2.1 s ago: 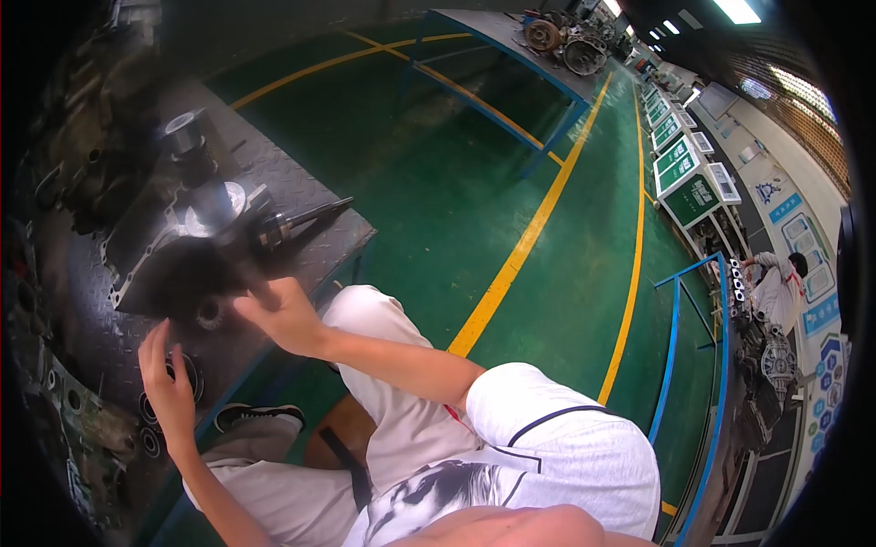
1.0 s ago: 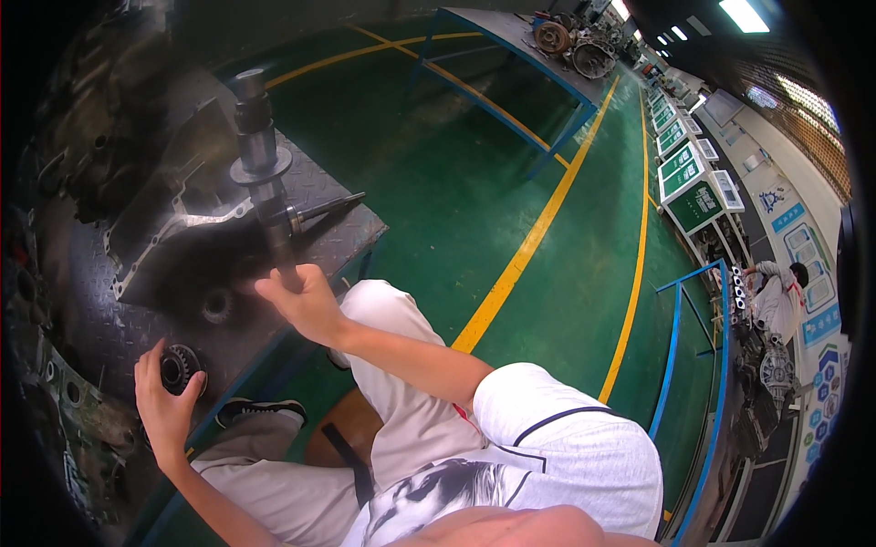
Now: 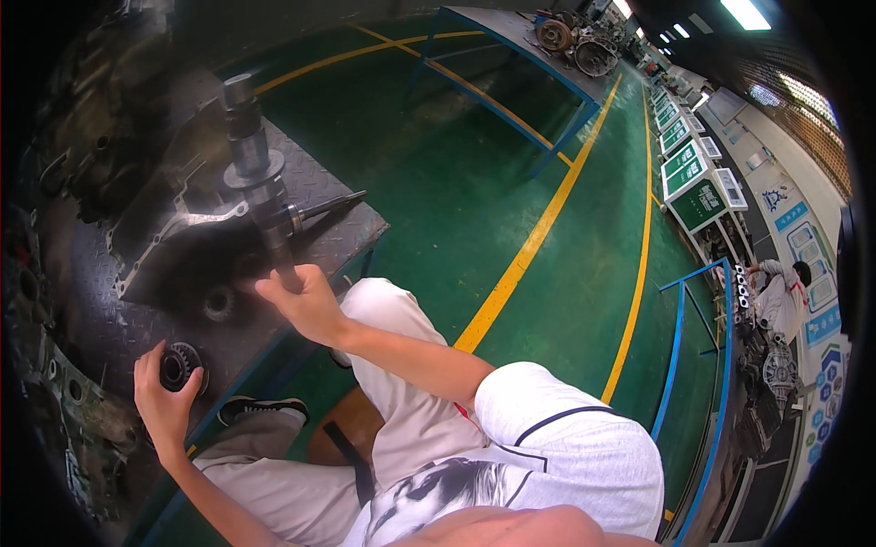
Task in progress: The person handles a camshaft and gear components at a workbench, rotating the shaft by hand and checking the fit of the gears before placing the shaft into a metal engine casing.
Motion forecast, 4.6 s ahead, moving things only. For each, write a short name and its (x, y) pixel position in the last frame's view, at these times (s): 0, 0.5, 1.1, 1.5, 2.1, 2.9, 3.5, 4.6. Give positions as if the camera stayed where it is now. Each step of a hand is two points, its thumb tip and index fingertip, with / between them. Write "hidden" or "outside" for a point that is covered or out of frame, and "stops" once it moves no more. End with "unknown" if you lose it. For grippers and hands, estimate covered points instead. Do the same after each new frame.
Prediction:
dark steel shaft with flange: (256, 178) (255, 176) (249, 185) (252, 185) (250, 189) (246, 190) (240, 193) (232, 194)

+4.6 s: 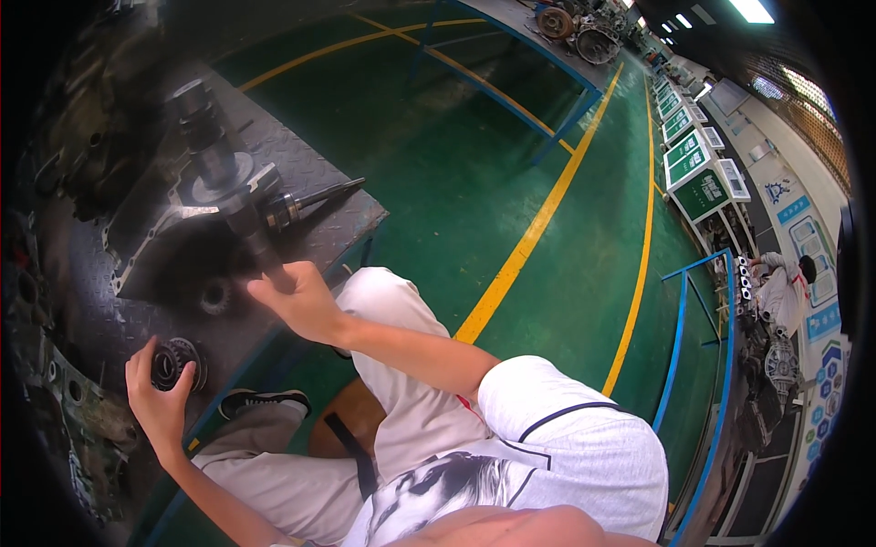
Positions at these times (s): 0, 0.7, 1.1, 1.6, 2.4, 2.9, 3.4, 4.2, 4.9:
dark steel shaft with flange: (226, 185) (228, 185) (226, 184) (212, 184) (186, 190) (192, 194) (303, 173) (299, 147) (293, 147)
left hand: (181, 369)/(151, 341) (187, 369)/(157, 342) (182, 368)/(153, 342) (187, 368)/(159, 339) (186, 372)/(150, 327) (190, 374)/(148, 327) (200, 372)/(146, 324) (200, 367)/(152, 327) (199, 368)/(162, 337)
right hand: (253, 286)/(276, 305) (253, 286)/(275, 306) (253, 285)/(273, 305) (253, 284)/(269, 302) (250, 290)/(267, 307) (251, 290)/(270, 306) (269, 279)/(296, 299) (269, 276)/(310, 293) (270, 276)/(306, 298)

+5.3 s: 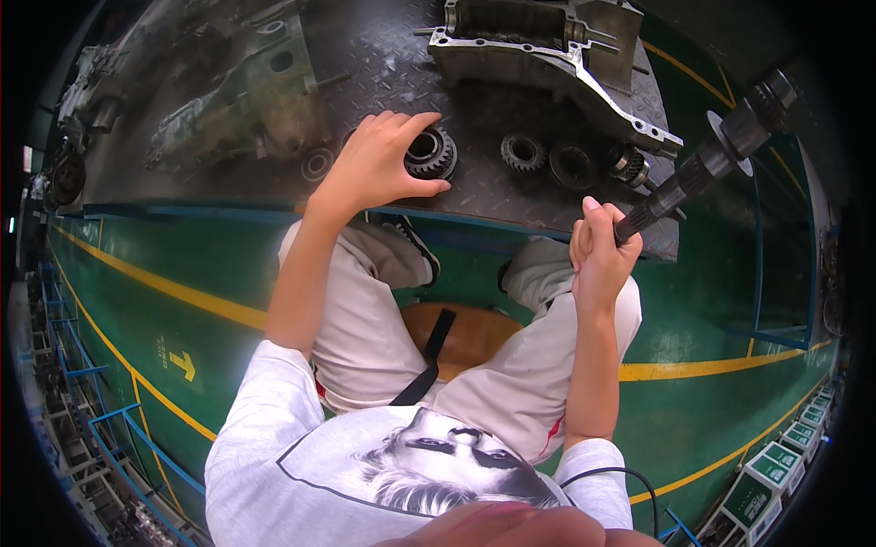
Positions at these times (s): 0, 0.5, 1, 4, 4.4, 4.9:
dark steel shaft with flange: (714, 158) (715, 156) hidden hidden (695, 137) (692, 135)
left hand: (437, 181)/(435, 115) (435, 187)/(442, 102) (439, 180)/(439, 96) (437, 173)/(438, 109) (434, 168)/(439, 100) (435, 172)/(441, 102)

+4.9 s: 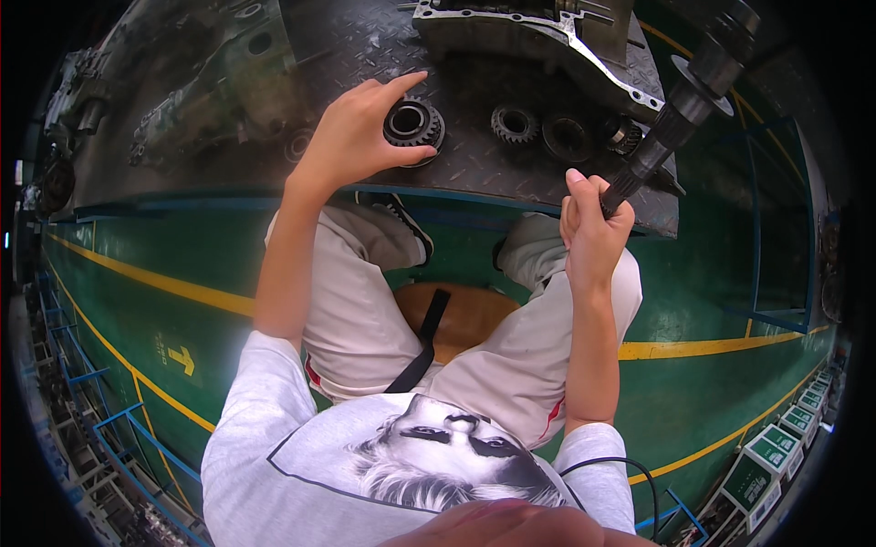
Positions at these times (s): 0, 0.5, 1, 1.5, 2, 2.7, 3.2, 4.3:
dark steel shaft with flange: (689, 105) (686, 103) (683, 101) (679, 98) (677, 98) hidden hidden (672, 97)
large toothed steel gear: (409, 123) (413, 125) (411, 121) (394, 104) (410, 116) (411, 122) (410, 122) (405, 113)
left hand: (420, 147)/(424, 75) (422, 160)/(427, 85) (417, 153)/(426, 75) (408, 135)/(404, 47) (423, 148)/(424, 61) (419, 157)/(427, 74) (418, 163)/(425, 79) (420, 139)/(415, 52)

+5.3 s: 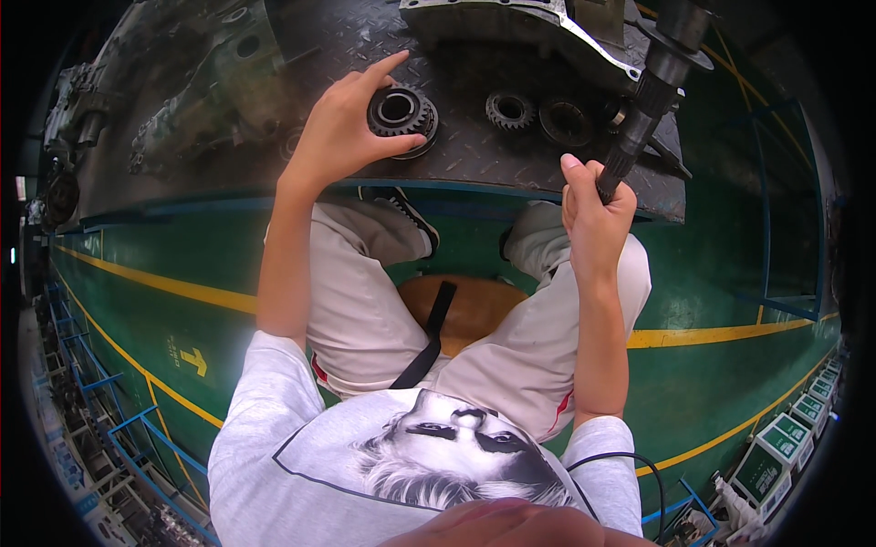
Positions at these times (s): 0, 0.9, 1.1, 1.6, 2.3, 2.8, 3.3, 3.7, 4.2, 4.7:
dark steel shaft with flange: (664, 74) (661, 70) (658, 70) (656, 69) (653, 67) (650, 66) (650, 66) (658, 70) (667, 74) (635, 77)
large toothed steel gear: (397, 111) (402, 115) (402, 116) (402, 115) (395, 106) (402, 113) (404, 115) (406, 116) (416, 112) (422, 115)
left hand: (411, 135)/(406, 54) (412, 150)/(420, 77) (410, 147)/(420, 76) (411, 152)/(417, 75) (409, 140)/(408, 51) (411, 147)/(416, 61) (413, 154)/(416, 69) (417, 153)/(418, 66) (425, 148)/(419, 58) (429, 158)/(425, 77)

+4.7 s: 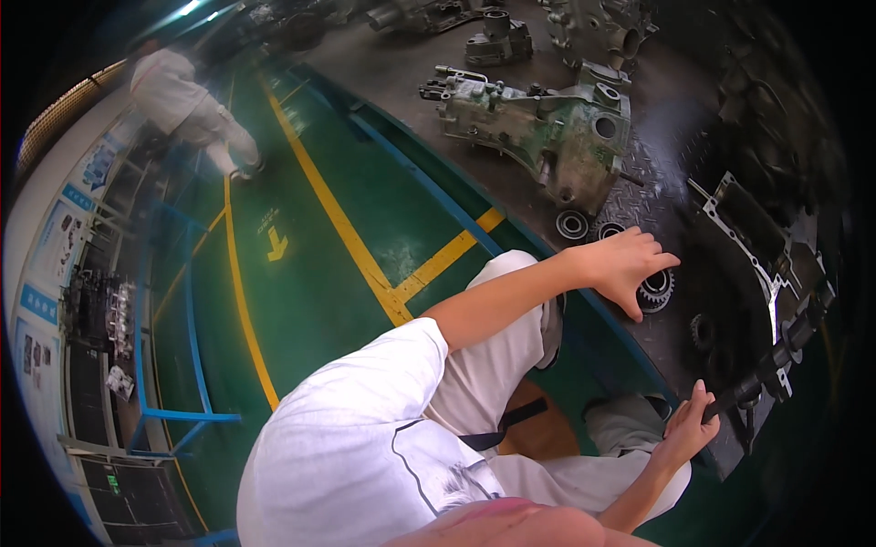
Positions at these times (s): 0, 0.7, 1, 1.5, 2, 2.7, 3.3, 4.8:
dark steel shaft with flange: (776, 362) (750, 376) (734, 340) (751, 353) (780, 355) (783, 286) (663, 222) (798, 283)
left hand: (634, 316)/(675, 262) (637, 323)/(675, 272) (639, 295)/(673, 256) (644, 301)/(680, 268) (651, 319)/(685, 274) (652, 298)/(671, 261) (549, 198)/(533, 185) (721, 284)/(712, 269)
right hand: (704, 383)/(694, 414) (691, 376)/(683, 396) (695, 364)/(679, 381) (706, 382)/(689, 399) (696, 393)/(684, 424) (727, 349)/(715, 387) (661, 314)/(664, 333) (730, 288)/(722, 328)

